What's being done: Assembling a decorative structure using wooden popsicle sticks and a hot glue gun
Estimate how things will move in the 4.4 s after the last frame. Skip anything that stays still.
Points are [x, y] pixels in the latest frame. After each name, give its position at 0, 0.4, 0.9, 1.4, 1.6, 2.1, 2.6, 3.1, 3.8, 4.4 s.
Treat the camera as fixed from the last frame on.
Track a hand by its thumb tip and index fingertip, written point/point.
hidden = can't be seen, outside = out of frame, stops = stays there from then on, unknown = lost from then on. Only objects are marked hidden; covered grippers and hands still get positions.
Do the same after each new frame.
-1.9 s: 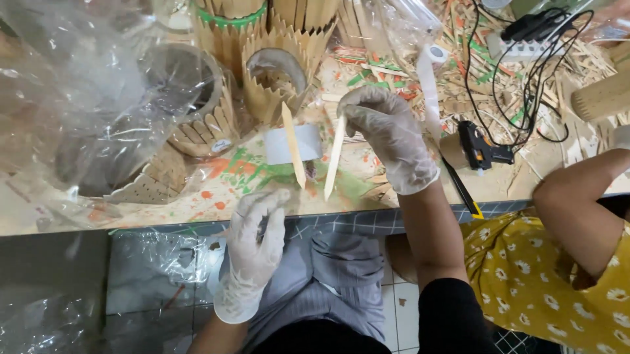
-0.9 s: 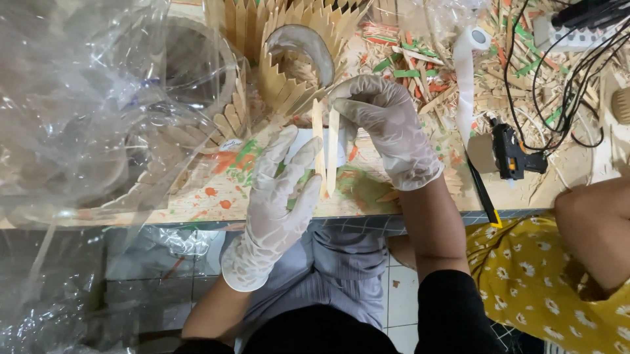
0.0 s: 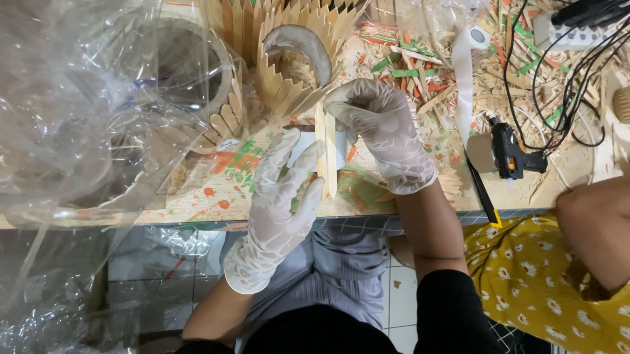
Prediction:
pointed wooden popsicle stick: [331, 152] [332, 152] [332, 150] [330, 150] [329, 150] [325, 148] [319, 145] [317, 147] [323, 147] [323, 147]
left hand: [322, 177]/[322, 151] [324, 178]/[324, 150] [336, 174]/[343, 163] [324, 182]/[335, 163] [331, 179]/[336, 164] [327, 174]/[329, 161] [308, 172]/[296, 134] [314, 173]/[298, 136] [320, 189]/[314, 160] [427, 219]/[442, 198]
right hand: [333, 109]/[331, 106] [333, 108]/[334, 105] [333, 107]/[333, 104] [328, 106]/[330, 107] [328, 109]/[330, 106] [324, 110]/[326, 108] [354, 125]/[353, 117] [329, 174]/[323, 170] [445, 199]/[448, 188] [445, 193]/[447, 186]

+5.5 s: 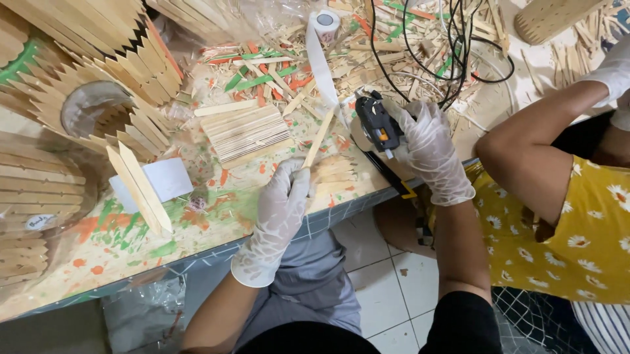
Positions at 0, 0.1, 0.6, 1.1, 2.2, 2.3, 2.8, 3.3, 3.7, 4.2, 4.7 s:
pointed wooden popsicle stick: [317, 142] [318, 140] [351, 131] [364, 131] [363, 140] [360, 141] [333, 147] [326, 155] [313, 203] [212, 210] [165, 185]
black hot glue gun: [379, 123] [381, 126] [402, 159] [403, 162] [412, 153] [414, 148] [396, 122] [384, 120] [383, 125] stops
left hand: [305, 172]/[309, 168] [308, 166]/[316, 168] [340, 157]/[346, 167] [355, 161]/[356, 170] [343, 169]/[348, 168] [340, 172]/[344, 168] [318, 175]/[325, 177] [309, 189]/[314, 194] [279, 229]/[288, 230] [174, 293]/[169, 273] [128, 225]/[91, 199]
right hand: [393, 143]/[387, 99] [404, 143]/[389, 106] [393, 169]/[395, 139] [397, 175]/[400, 143] [401, 172]/[419, 145] [403, 162]/[424, 145] [388, 140]/[405, 108] [422, 149]/[404, 93] [347, 186]/[338, 169] [204, 165]/[216, 66] [149, 152]/[145, 141]

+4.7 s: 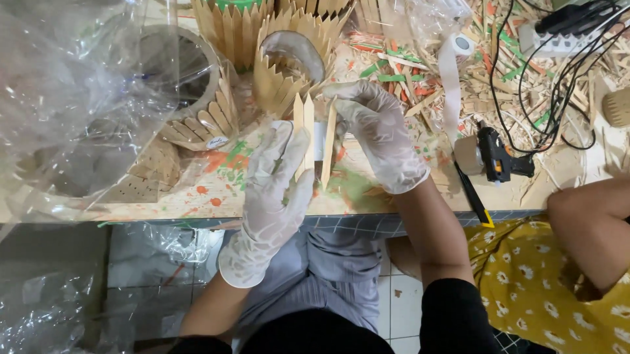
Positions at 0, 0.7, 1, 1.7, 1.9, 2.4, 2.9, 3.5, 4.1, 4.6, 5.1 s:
pointed wooden popsicle stick: [329, 144] [325, 149] [325, 149] [324, 150] [324, 150] [324, 151] [323, 149] [320, 149] [316, 146] [320, 142] [320, 139]
left hand: [310, 169]/[307, 135] [316, 175]/[315, 146] [317, 177]/[316, 146] [320, 179]/[321, 149] [319, 179]/[320, 149] [319, 178]/[319, 147] [327, 182]/[315, 145] [325, 182]/[314, 146] [321, 179]/[307, 141] [319, 178]/[304, 136] [322, 195]/[306, 158]
right hand: [332, 109]/[330, 98] [330, 107]/[326, 94] [329, 111]/[324, 95] [324, 114]/[324, 98] [326, 112]/[326, 98] [324, 112]/[324, 99] [322, 114]/[322, 98] [316, 114]/[317, 96] [316, 109]/[318, 101] [465, 113]/[450, 107] [434, 182]/[432, 169]

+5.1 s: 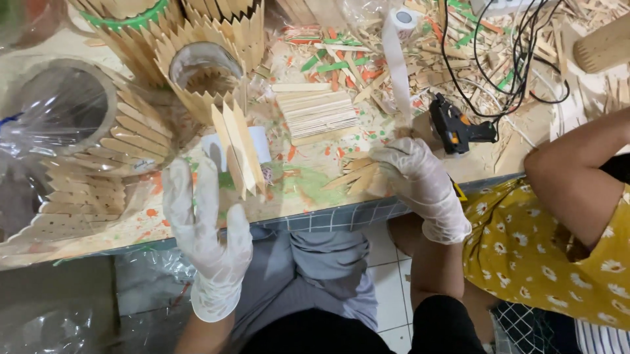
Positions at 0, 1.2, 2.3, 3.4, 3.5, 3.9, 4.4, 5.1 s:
pointed wooden popsicle stick: hidden [362, 159] [428, 130] [459, 131] [460, 131] [450, 141] [428, 164] [403, 216]
black hot glue gun: [456, 126] [456, 126] [505, 143] [493, 151] [496, 150] [494, 147] [466, 128] [460, 131]
left hand: [241, 203]/[211, 170] [343, 178]/[341, 172] [411, 162]/[408, 159] [440, 162]/[437, 166] [440, 161]/[438, 170] [427, 169]/[428, 173] [400, 187]/[403, 191] [350, 237]/[368, 226]
right hand: [378, 166]/[373, 154] [506, 159]/[496, 128] [507, 162]/[505, 145] [498, 164]/[498, 145] [503, 163]/[500, 145] [505, 163]/[501, 146] [490, 153]/[502, 108] [458, 194]/[446, 186]

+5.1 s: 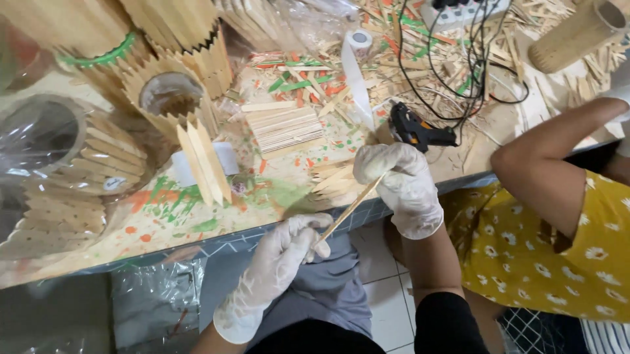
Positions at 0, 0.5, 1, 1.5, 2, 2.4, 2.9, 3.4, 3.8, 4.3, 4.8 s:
white ring with glued sticks: [205, 163] [208, 170] [222, 179] stops
pointed wooden popsicle stick: [205, 163] [208, 167] [221, 174] [220, 175] [220, 175] [221, 175] [221, 174] [220, 174] stops
pointed wooden popsicle stick: [215, 161] [218, 164] [231, 172] stops
pointed wooden popsicle stick: [349, 208] [246, 166] [242, 173] [238, 174] [237, 175] [237, 174] [236, 173] [233, 171] [234, 172] [232, 171] [228, 171]
left hand: [308, 234]/[327, 224] [211, 185]/[166, 153] [217, 191]/[189, 160] [220, 190]/[190, 161] [223, 190]/[190, 161] [222, 189]/[193, 160] [223, 187]/[193, 158] [236, 188]/[194, 157] [236, 188]/[191, 156] [234, 186]/[189, 155] [234, 191]/[190, 160]
right hand: [385, 181]/[377, 176] [239, 121]/[233, 121] [225, 128]/[222, 129] [224, 131]/[219, 131] [219, 133]/[215, 132] [219, 133]/[215, 132] [216, 132]/[215, 131] [215, 134]/[215, 134] [215, 135]/[215, 135] [214, 132]/[211, 131] [222, 173]/[218, 165]

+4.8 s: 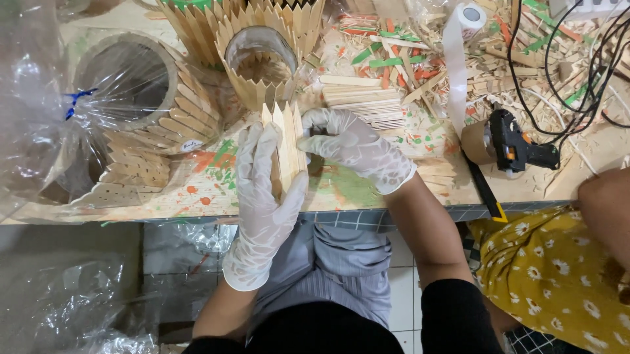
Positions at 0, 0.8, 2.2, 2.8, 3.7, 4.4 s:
pointed wooden popsicle stick: [282, 146] [254, 148] hidden hidden hidden hidden
pointed wooden popsicle stick: [291, 146] [263, 148] hidden hidden hidden hidden
pointed wooden popsicle stick: [300, 145] [274, 145] [277, 139] stops
pointed wooden popsicle stick: hidden hidden hidden hidden [483, 138] [527, 144]
black hot glue gun: [514, 143] [514, 143] [514, 143] [514, 143] [547, 154] [550, 185]
left hand: [309, 172]/[273, 130] [263, 167]/[235, 128] [330, 250]/[329, 231] [402, 199]/[398, 189] [451, 164]/[457, 165] [487, 173]/[490, 175]
right hand: [299, 148]/[295, 138] [289, 163]/[280, 116] [427, 184]/[419, 175] [450, 191]/[459, 176] [543, 173]/[563, 143] [539, 205]/[553, 178]

